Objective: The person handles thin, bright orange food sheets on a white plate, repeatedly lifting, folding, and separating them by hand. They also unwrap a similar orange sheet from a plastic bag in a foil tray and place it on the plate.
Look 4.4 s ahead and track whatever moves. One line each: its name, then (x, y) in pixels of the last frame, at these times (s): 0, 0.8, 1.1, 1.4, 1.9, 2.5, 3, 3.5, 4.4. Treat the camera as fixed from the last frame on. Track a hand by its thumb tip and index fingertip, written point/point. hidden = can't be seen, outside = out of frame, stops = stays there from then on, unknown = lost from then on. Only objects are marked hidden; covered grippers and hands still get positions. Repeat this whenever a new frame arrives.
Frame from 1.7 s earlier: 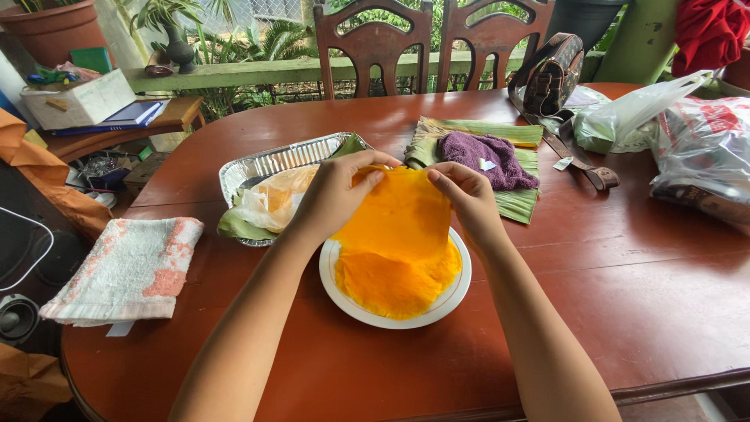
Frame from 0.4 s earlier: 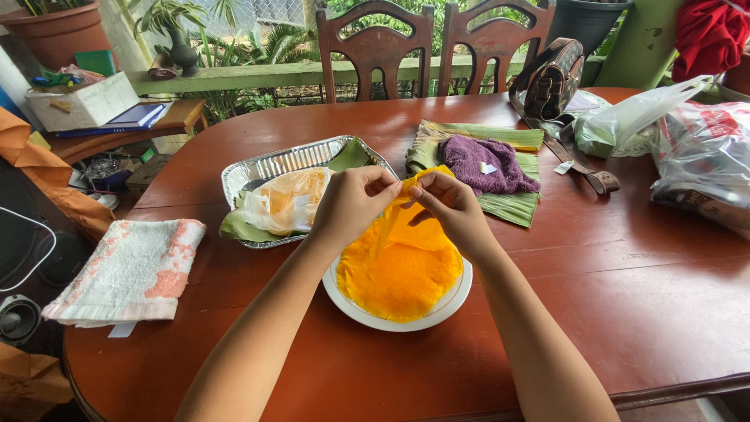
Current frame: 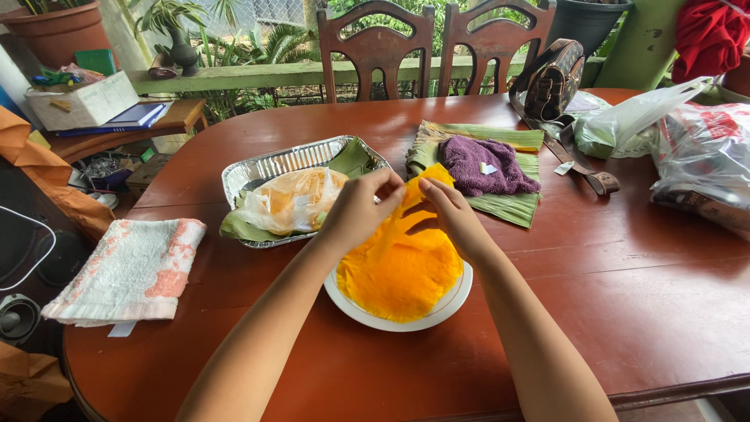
thin orange food sheet: (405, 211) (408, 225) (409, 223) (412, 219) (411, 234) (409, 222) (410, 227) (412, 200) (405, 219)
thin orange food sheet: (416, 209) (412, 225) (415, 223) (417, 217) (416, 234) (413, 222) (416, 227) (421, 211) (411, 219)
left hand: (404, 189)/(400, 191) (425, 195)/(407, 202) (412, 189)/(402, 195) (400, 184)/(391, 190) (426, 204)/(401, 192) (392, 184)/(383, 189) (407, 195)/(399, 188) (383, 175)/(376, 167) (406, 186)/(394, 190)
right hand: (424, 186)/(411, 190) (417, 195)/(408, 199) (421, 191)/(418, 203) (427, 184)/(426, 201) (408, 200)/(410, 206) (421, 188)/(420, 197) (416, 190)/(411, 191) (436, 183)/(442, 191) (417, 189)/(423, 195)

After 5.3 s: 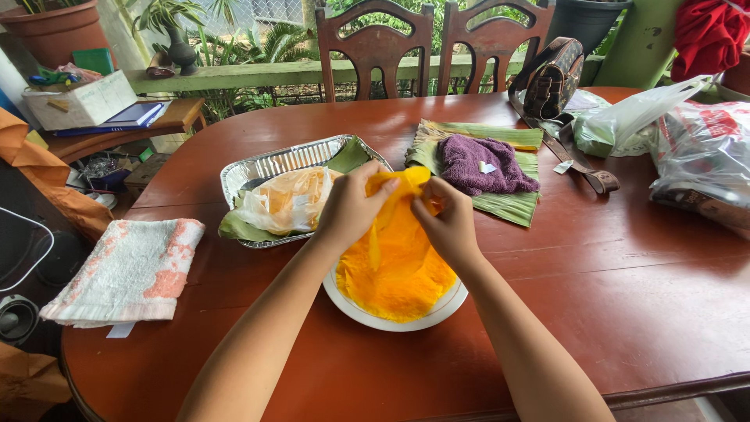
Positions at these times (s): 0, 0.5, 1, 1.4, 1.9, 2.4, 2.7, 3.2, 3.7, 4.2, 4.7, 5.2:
left hand: (399, 179)/(389, 178) (408, 187)/(397, 188) (393, 185)/(390, 185) (393, 178)/(385, 184) (396, 184)/(388, 189) (409, 189)/(399, 191) (397, 182)/(385, 186) (396, 187)/(389, 170) (395, 184)/(390, 171) (403, 188)/(399, 168) (392, 179)/(387, 160) (380, 181)/(383, 169)
right hand: (415, 202)/(426, 205) (421, 186)/(431, 176) (428, 184)/(428, 183) (414, 190)/(421, 198) (423, 189)/(433, 180) (421, 189)/(421, 186) (426, 184)/(422, 183) (416, 189)/(414, 178) (430, 180)/(425, 180) (419, 183)/(417, 182) (427, 181)/(425, 181) (436, 176)/(435, 180)

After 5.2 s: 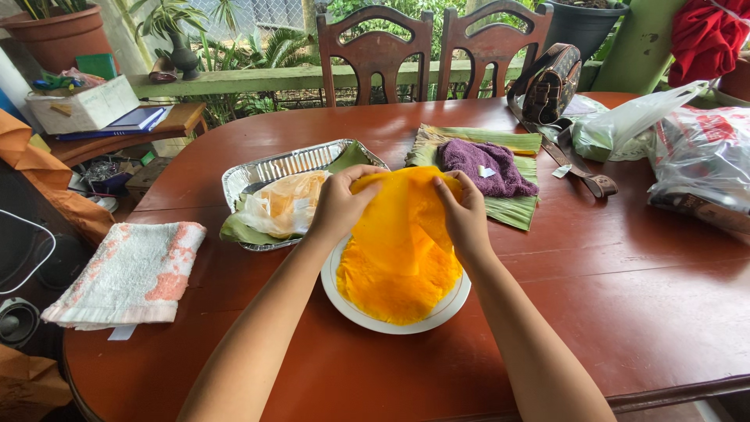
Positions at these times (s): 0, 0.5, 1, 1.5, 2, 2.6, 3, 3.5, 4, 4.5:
thin orange food sheet: (396, 219) (396, 229) (396, 238) (394, 235) (397, 234) (398, 229) (388, 224) (375, 221) (363, 211) (360, 198)
thin orange food sheet: (407, 219) (405, 229) (406, 238) (407, 235) (410, 234) (412, 229) (425, 224) (434, 219) (439, 209) (450, 198)
left hand: (381, 185)/(384, 173) (396, 180)/(387, 186) (406, 189)/(396, 191) (391, 188)/(382, 185) (402, 188)/(396, 182) (376, 175)/(373, 175) (388, 191)/(383, 185) (374, 173)/(369, 175) (355, 163)/(352, 167) (339, 151)/(335, 146)
right hand: (437, 180)/(436, 183) (412, 194)/(415, 184) (412, 196)/(415, 192) (422, 191)/(426, 193) (418, 192)/(417, 187) (437, 184)/(431, 183) (432, 188)/(424, 183) (444, 181)/(436, 180) (460, 175)/(452, 178) (482, 168)/(473, 174)

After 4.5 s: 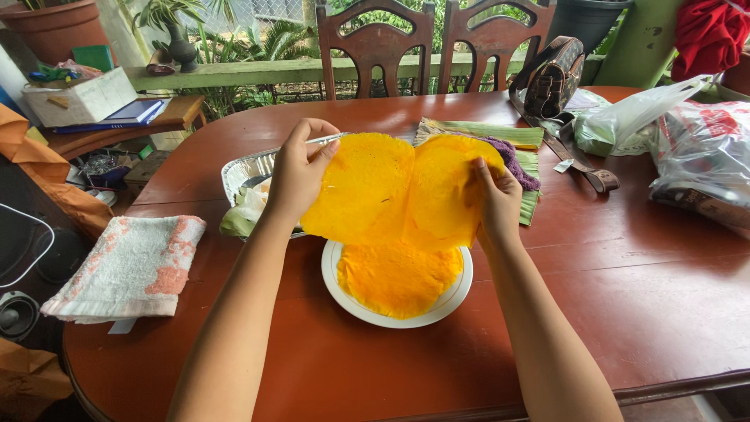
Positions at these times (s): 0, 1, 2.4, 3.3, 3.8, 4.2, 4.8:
thin orange food sheet: (359, 190) (350, 217) (392, 260) (398, 304) hidden hidden hidden
thin orange food sheet: (450, 191) (458, 189) (468, 185) (394, 236) (393, 249) (394, 256) (388, 268)
plastic bag of orange sheets: (254, 200) (254, 200) (254, 200) (254, 200) (254, 200) (254, 200) (310, 198)
left hand: (337, 142)/(333, 138) (352, 168)/(373, 168) (366, 237)/(385, 211) (361, 205)/(371, 197) (356, 231)/(376, 220) (357, 232)/(370, 219) (311, 204)/(301, 190)
right hand: (483, 160)/(473, 166) (496, 157)/(487, 154) (495, 157)/(486, 149) (420, 189)/(411, 186) (420, 227)/(414, 205) (422, 231)/(419, 217) (425, 218)/(425, 204)

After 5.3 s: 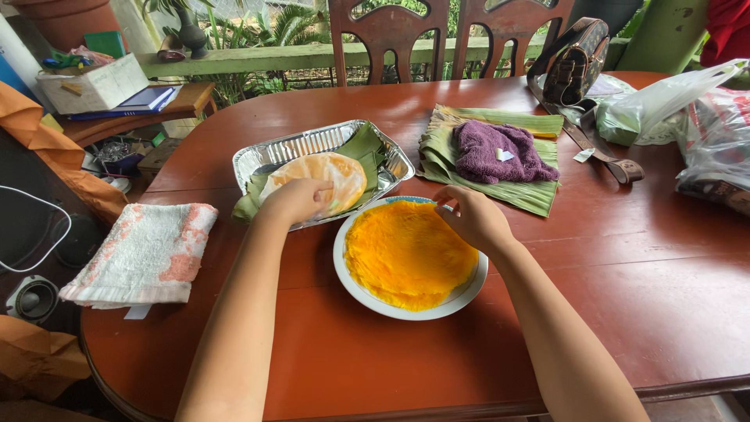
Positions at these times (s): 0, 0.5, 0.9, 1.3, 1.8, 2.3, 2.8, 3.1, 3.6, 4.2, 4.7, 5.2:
left hand: (323, 206)/(330, 189) (312, 185)/(319, 173) (315, 191)/(319, 179) (298, 231)/(311, 198) (308, 227)/(312, 212) (309, 201)/(305, 200) (310, 186)/(306, 187) (309, 181)/(306, 183) (319, 205)/(321, 194) (323, 206)/(322, 198) (319, 214)/(317, 204) (316, 200)/(309, 196)
right hand: (437, 212)/(438, 202) (340, 218)/(323, 200) (347, 207)/(340, 201) (344, 212)/(334, 205) (343, 200)/(340, 196) (335, 221)/(332, 202) (334, 205)/(331, 198) (335, 211)/(337, 199) (340, 194)/(346, 189) (344, 198)/(348, 194) (345, 208)/(345, 204) (331, 208)/(338, 196)

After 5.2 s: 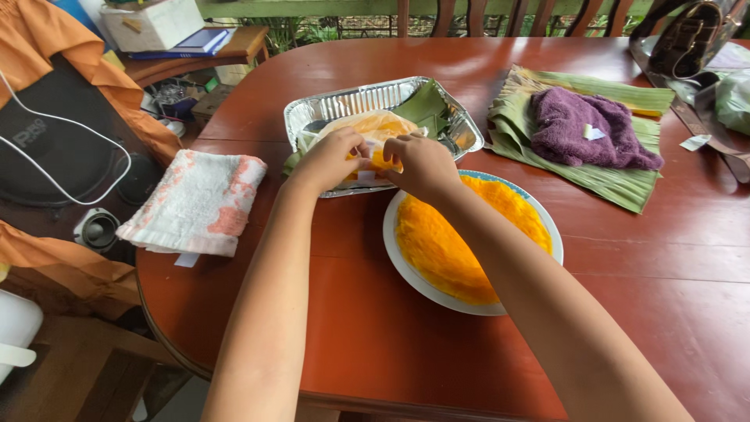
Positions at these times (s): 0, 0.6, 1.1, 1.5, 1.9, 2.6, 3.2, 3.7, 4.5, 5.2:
plastic bag of orange sheets: (370, 143) (372, 145) (376, 148) (376, 154) (377, 157) (370, 156) (361, 153) (364, 161) (370, 172) (362, 163)
left hand: (368, 165)/(361, 160) (373, 170)/(366, 150) (361, 140)/(362, 130) (361, 138)/(363, 126) (385, 136)/(382, 125) (364, 129)/(364, 119) (353, 112)/(350, 99) (365, 114)/(366, 101) (387, 151)/(385, 137) (359, 111)/(361, 102)
right hand: (383, 176)/(392, 163) (389, 154)/(393, 153) (402, 159)/(405, 136) (411, 144)/(415, 139) (403, 144)/(413, 133) (411, 142)/(409, 133) (390, 145)/(398, 130) (361, 173)/(376, 173) (408, 148)/(409, 145) (419, 135)/(420, 135)

